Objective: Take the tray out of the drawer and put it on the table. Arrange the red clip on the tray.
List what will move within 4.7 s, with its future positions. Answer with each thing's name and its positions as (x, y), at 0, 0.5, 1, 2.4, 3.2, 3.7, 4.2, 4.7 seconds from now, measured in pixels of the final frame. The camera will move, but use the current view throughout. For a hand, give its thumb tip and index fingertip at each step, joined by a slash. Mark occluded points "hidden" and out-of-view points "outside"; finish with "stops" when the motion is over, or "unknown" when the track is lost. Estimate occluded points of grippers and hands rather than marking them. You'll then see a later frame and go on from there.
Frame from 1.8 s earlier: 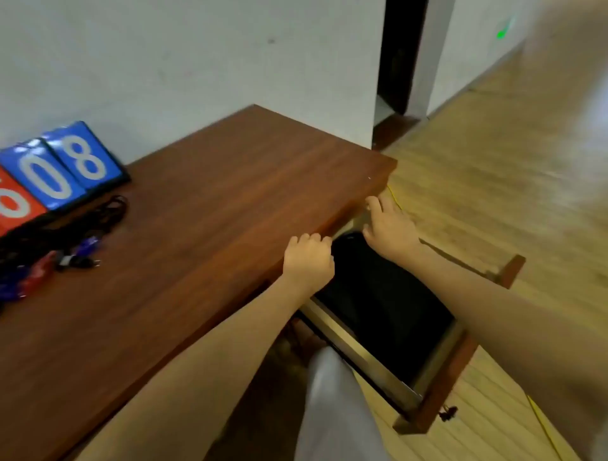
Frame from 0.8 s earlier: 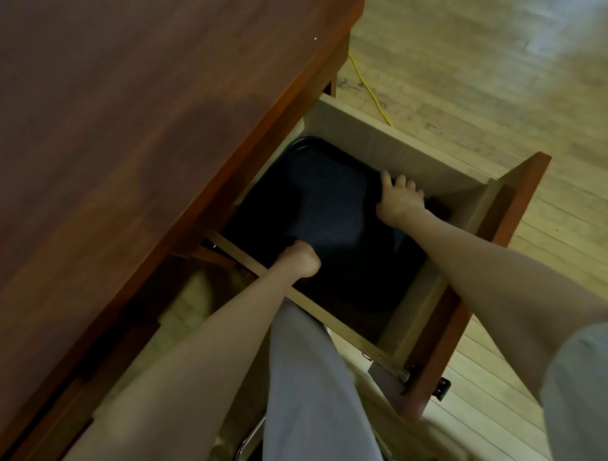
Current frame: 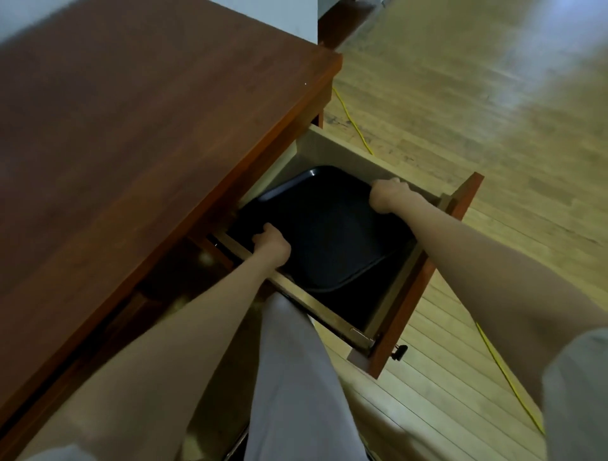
black plastic tray: (325, 228) (346, 263) (344, 282) outside outside outside stops
left hand: (275, 242)/(266, 232) (269, 259)/(278, 246) (250, 272)/(261, 265) outside outside outside outside outside
right hand: (382, 200)/(377, 188) (414, 236)/(417, 222) (426, 245)/(433, 218) outside outside outside outside outside

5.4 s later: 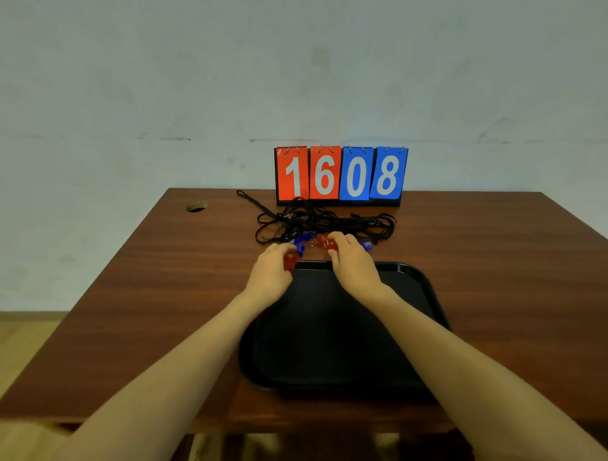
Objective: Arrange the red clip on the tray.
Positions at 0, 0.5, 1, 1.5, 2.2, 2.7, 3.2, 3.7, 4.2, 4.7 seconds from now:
red whistle-shaped clip: (290, 259) (301, 304) (280, 287) (269, 282) (270, 280) (270, 283) (273, 280) hidden hidden hidden
red whistle-shaped clip: (330, 244) (346, 280) (336, 288) (316, 286) (289, 274) stops
left hand: (282, 270)/(296, 248) (279, 311)/(301, 304) (279, 304)/(288, 279) (265, 284)/(271, 267) (266, 284)/(272, 267) (265, 284)/(270, 267) (270, 287)/(273, 266) (293, 266)/(296, 249) (300, 248)/(304, 234) (306, 249)/(307, 233)
right hand: (330, 247)/(330, 233) (348, 284)/(345, 267) (330, 289)/(327, 278) (307, 290)/(313, 277) (278, 272)/(290, 264) (288, 285)/(287, 263) (292, 290)/(290, 264) (338, 263)/(338, 248) (332, 242)/(326, 223) (325, 246)/(323, 232)

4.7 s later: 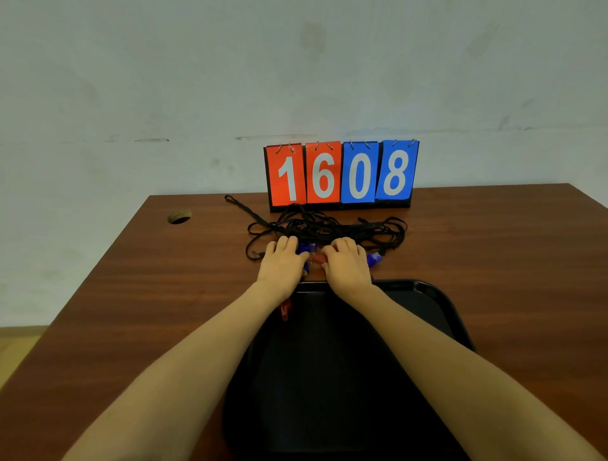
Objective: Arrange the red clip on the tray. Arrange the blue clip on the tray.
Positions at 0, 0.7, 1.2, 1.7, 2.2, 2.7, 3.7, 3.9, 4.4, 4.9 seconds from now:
red whistle-shaped clip: (320, 257) (359, 276) (311, 308) stops
blue whistle-shaped clip: (306, 265) (311, 278) (268, 317) (262, 322) (267, 314) (327, 329) (361, 308) (340, 303) (328, 303) (326, 302)
left hand: (304, 266)/(306, 246) (322, 282)/(316, 263) (277, 318)/(270, 315) (273, 319)/(270, 296) (275, 322)/(270, 296) (334, 315)/(327, 311) (315, 328)/(310, 300) (299, 326)/(305, 288) (300, 318)/(308, 290) (299, 319)/(308, 288)
right hand: (326, 261)/(324, 244) (346, 283)/(355, 261) (302, 316)/(308, 292) (298, 307)/(305, 284) (300, 316)/(309, 280) (338, 345)/(336, 309) (353, 303)/(366, 294) (328, 302)/(341, 296) (325, 308)/(331, 300) (323, 303)/(330, 293)

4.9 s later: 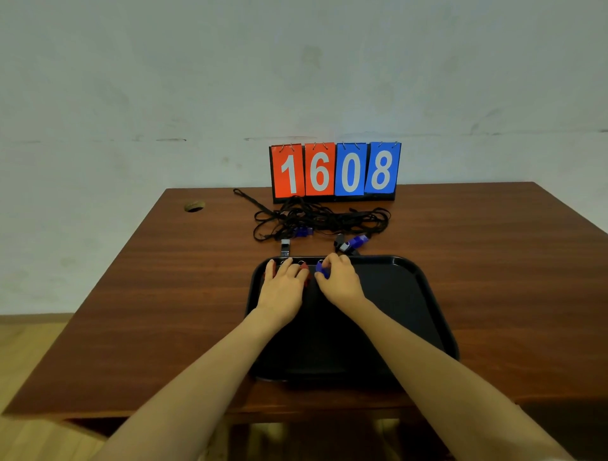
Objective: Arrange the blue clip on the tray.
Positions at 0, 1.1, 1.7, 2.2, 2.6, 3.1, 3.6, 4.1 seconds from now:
blue whistle-shaped clip: (303, 232) (303, 232) (324, 234) (338, 271) (355, 293) (347, 294) (348, 290) (337, 274)
blue whistle-shaped clip: (357, 241) (355, 246) (372, 237) (379, 253) (390, 266) (386, 268) (379, 269) (370, 271)
left hand: (299, 281)/(306, 259) (306, 234)/(300, 220) (328, 237)/(326, 227) (353, 279)/(343, 267) (356, 295)/(361, 286) (345, 299)/(359, 291) (351, 291)/(354, 273) (339, 276)/(343, 262)
right hand: (318, 271)/(324, 264) (354, 244)/(355, 236) (370, 237)/(373, 229) (374, 257)/(378, 245) (388, 269)/(390, 260) (383, 273)/(387, 263) (384, 278)/(385, 265) (375, 281)/(377, 274)

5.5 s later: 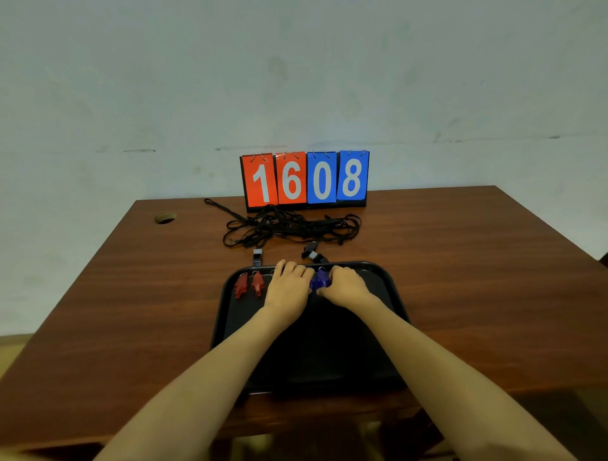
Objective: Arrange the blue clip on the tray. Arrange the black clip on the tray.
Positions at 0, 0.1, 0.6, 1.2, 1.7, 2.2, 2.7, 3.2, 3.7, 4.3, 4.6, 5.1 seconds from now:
black whistle-shaped clip: (257, 257) (257, 257) (267, 253) (279, 249) (325, 256) (328, 293) (316, 290) (309, 283) (320, 272) (368, 286) (360, 280) (356, 278)
black whistle-shaped clip: (316, 258) (316, 258) (315, 255) (346, 244) (359, 247) (359, 277) (346, 284) (339, 278) stops
left hand: (309, 284)/(311, 266) (304, 279)/(309, 263) (262, 249)/(257, 240) (275, 248)/(280, 230) (327, 260)/(326, 253) (329, 294)/(329, 275) (318, 291)/(314, 279) (315, 287)/(309, 276) (324, 281)/(312, 273) (326, 276)/(331, 272) (307, 256)/(308, 243) (309, 252)/(310, 237)
right hand: (317, 289)/(331, 280) (323, 280)/(332, 273) (313, 253)/(322, 250) (346, 244)/(349, 235) (357, 247)/(359, 232) (354, 277)/(363, 275) (339, 283)/(351, 284) (334, 274)/(346, 277) (340, 297)/(342, 265) (370, 289)/(357, 262) (372, 287)/(351, 270) (355, 289)/(348, 266)

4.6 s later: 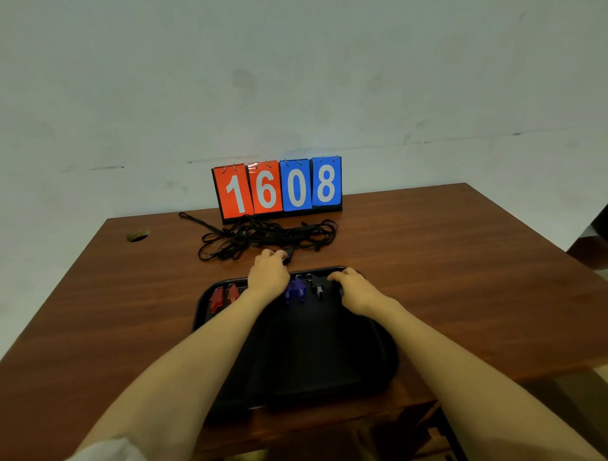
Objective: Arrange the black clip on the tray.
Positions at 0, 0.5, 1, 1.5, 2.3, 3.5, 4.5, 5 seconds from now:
black whistle-shaped clip: (288, 255) (289, 256) (297, 255) (335, 282) (358, 291) (351, 287) hidden hidden
left hand: (282, 266)/(283, 252) (285, 260)/(287, 246) (298, 259)/(296, 245) (339, 292)/(333, 276) (311, 295)/(320, 274) (305, 302)/(322, 276) stops
right hand: (348, 292)/(328, 276) (332, 294)/(325, 272) (334, 299)/(328, 266) (335, 294)/(323, 263) (372, 292)/(350, 280) (354, 289)/(343, 270) (335, 290)/(328, 274) (337, 290)/(329, 272)

